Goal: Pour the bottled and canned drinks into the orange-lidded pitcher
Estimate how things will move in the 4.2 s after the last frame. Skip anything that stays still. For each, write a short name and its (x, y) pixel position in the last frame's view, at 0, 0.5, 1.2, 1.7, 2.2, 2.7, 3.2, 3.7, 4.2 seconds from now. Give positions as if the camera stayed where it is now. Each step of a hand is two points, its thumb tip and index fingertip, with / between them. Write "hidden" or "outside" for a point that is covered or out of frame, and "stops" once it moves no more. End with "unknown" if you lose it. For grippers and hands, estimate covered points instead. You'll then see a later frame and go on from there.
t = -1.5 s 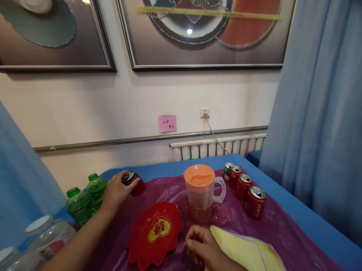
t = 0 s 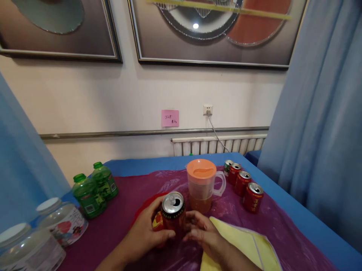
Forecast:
red drink can with dark rim: (174, 216) (157, 202) (155, 206) (156, 208) (158, 210) stops
clear pitcher with orange lid: (201, 187) (201, 187) (197, 190) (192, 189) (189, 189) (186, 191) stops
left hand: (175, 233)/(173, 197) (158, 208)/(154, 190) (156, 216)/(154, 197) (156, 221)/(156, 202) (157, 225)/(157, 203) (158, 227)/(157, 205) stops
right hand: (192, 237)/(184, 219) (222, 187)/(223, 185) (209, 166)/(217, 177) (191, 160)/(207, 166) (187, 163)/(203, 166) (182, 166)/(197, 167) (181, 167)/(195, 166) stops

